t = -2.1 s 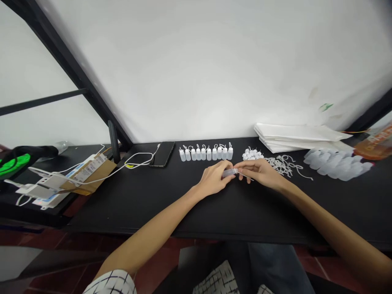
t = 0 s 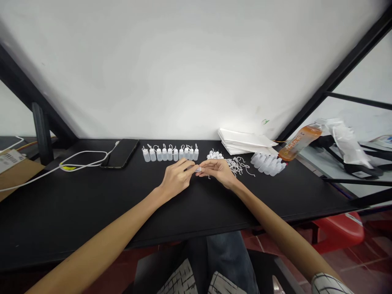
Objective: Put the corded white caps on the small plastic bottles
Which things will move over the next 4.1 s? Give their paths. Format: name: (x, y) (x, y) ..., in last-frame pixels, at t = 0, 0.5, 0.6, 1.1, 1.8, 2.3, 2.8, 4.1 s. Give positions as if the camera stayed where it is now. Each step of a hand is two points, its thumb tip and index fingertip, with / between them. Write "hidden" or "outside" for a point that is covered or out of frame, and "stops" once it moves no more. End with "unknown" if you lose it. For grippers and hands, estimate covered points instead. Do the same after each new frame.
small translucent plastic bottle: (196, 170) (195, 168) (195, 168) (197, 169) (195, 167) (196, 169) (196, 170) (188, 165)
thin white cord: (200, 169) (201, 167) (201, 168) (202, 168) (198, 175) (203, 179) (203, 179) (191, 174)
left hand: (192, 169)/(199, 169) (195, 170)/(199, 166) (195, 170)/(199, 166) (194, 171)/(202, 167) (197, 169)/(199, 166) (197, 172)/(201, 167) (196, 173)/(200, 169) (195, 167)/(191, 167)
right hand: (202, 170)/(200, 167) (201, 170)/(197, 166) (201, 170)/(196, 167) (203, 170)/(200, 167) (203, 169)/(200, 165) (203, 172)/(199, 169) (202, 171)/(200, 169) (220, 164)/(221, 167)

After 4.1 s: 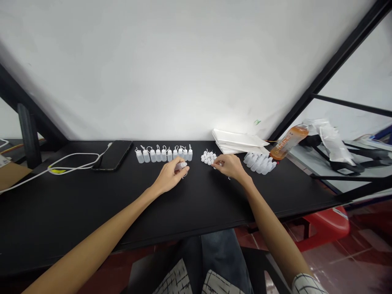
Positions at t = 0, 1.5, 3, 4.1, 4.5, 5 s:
small translucent plastic bottle: (181, 166) (183, 168) (188, 175) stops
white nozzle cap: hidden (203, 166) (193, 173) stops
thin white cord: (185, 174) (189, 166) hidden hidden hidden hidden
left hand: (188, 167)/(184, 168) (186, 163)/(180, 176) (188, 176)/(191, 179) stops
right hand: (214, 164)/(214, 166) (203, 168)/(202, 167) (193, 169)/(199, 180) (192, 170)/(200, 180) (193, 176)/(193, 173) (193, 176)/(193, 176)

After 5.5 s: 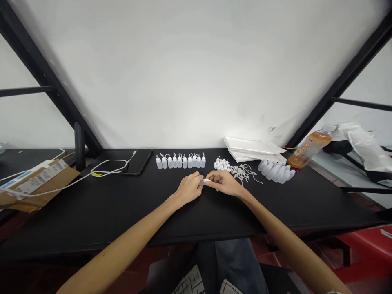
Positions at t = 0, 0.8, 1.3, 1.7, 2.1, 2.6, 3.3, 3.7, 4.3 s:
small translucent plastic bottle: (202, 182) (202, 179) (203, 179) (205, 176) (205, 177) (201, 173) (199, 176) stops
white nozzle cap: (206, 180) (208, 177) (209, 177) (210, 174) (210, 176) (206, 169) (203, 173) stops
thin white cord: hidden (206, 187) (207, 186) (208, 180) (210, 174) (211, 166) (208, 173) stops
left hand: (200, 183)/(202, 185) (207, 183)/(207, 178) (204, 179)/(209, 177) (207, 177)/(210, 175) (208, 179)/(209, 180) (205, 175)/(204, 171) (203, 174)/(204, 176) stops
right hand: (205, 183)/(207, 183) (207, 178)/(207, 178) (207, 176)/(210, 182) (210, 170)/(214, 180) (209, 172)/(216, 181) (216, 161)/(219, 178) (212, 169)/(210, 169) stops

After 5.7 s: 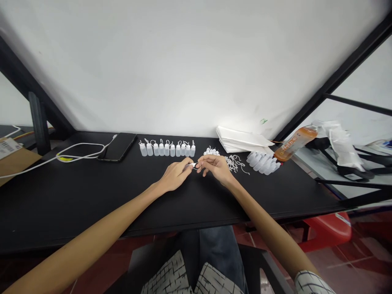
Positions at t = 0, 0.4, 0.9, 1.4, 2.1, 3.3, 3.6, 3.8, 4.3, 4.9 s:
small translucent plastic bottle: (189, 167) (189, 168) (190, 166) (189, 166) (199, 155) (197, 152) stops
white nozzle cap: (194, 165) (193, 166) (194, 164) (194, 164) (202, 150) (199, 147) stops
thin white cord: (196, 168) (196, 170) (198, 168) (198, 166) hidden (202, 147) stops
right hand: (199, 162)/(198, 163) (198, 164)/(197, 165) (199, 162)/(197, 164) (200, 163)/(198, 161) (206, 146)/(202, 148) (233, 142)/(231, 143) (262, 150)/(263, 150) (256, 152)/(260, 152) (254, 149)/(255, 151) (221, 147)/(219, 147)

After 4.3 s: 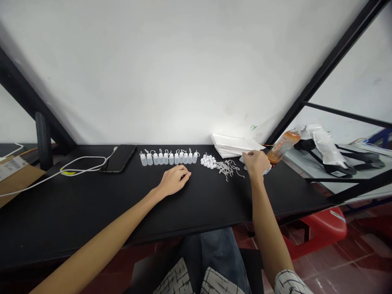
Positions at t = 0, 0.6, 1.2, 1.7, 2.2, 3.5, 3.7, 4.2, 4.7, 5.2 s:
small translucent plastic bottle: hidden (221, 158) (186, 176) (186, 175) (187, 175) stops
left hand: (189, 173)/(189, 179) (190, 172)/(193, 172) (192, 176)/(193, 176) (190, 174)/(192, 173) (190, 174)/(192, 174) (188, 167)/(192, 171) stops
right hand: (246, 153)/(248, 155) (216, 153)/(214, 154) (192, 176)/(191, 175) (233, 156)/(230, 157) (230, 162)/(229, 163) (198, 174)/(195, 174) (199, 173)/(195, 174) (198, 174)/(195, 176) (195, 177)/(189, 173) (193, 177)/(188, 175)

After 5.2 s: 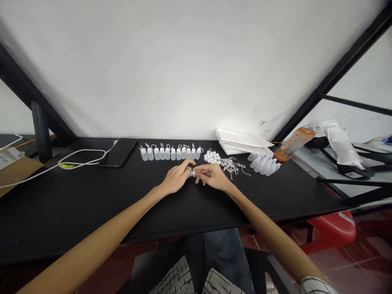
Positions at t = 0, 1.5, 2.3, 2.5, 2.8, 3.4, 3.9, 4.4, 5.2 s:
thin white cord: (195, 174) (198, 168) (199, 167) (198, 166) (199, 167) (198, 171) (200, 171) (205, 167) (197, 170)
left hand: (190, 168)/(196, 166) (193, 170)/(197, 169) (192, 169)/(199, 163) (193, 169)/(198, 161) (195, 168)/(197, 171) (195, 173)/(197, 176) (194, 174)/(196, 176) (194, 172)/(199, 168) (195, 170)/(198, 170)
right hand: (195, 174)/(191, 172) (197, 171)/(195, 166) (201, 167)/(199, 166) (201, 167)/(199, 164) (199, 171)/(195, 166) (199, 173)/(196, 169) (199, 172)/(196, 170) (200, 170)/(199, 166) (198, 172)/(195, 167)

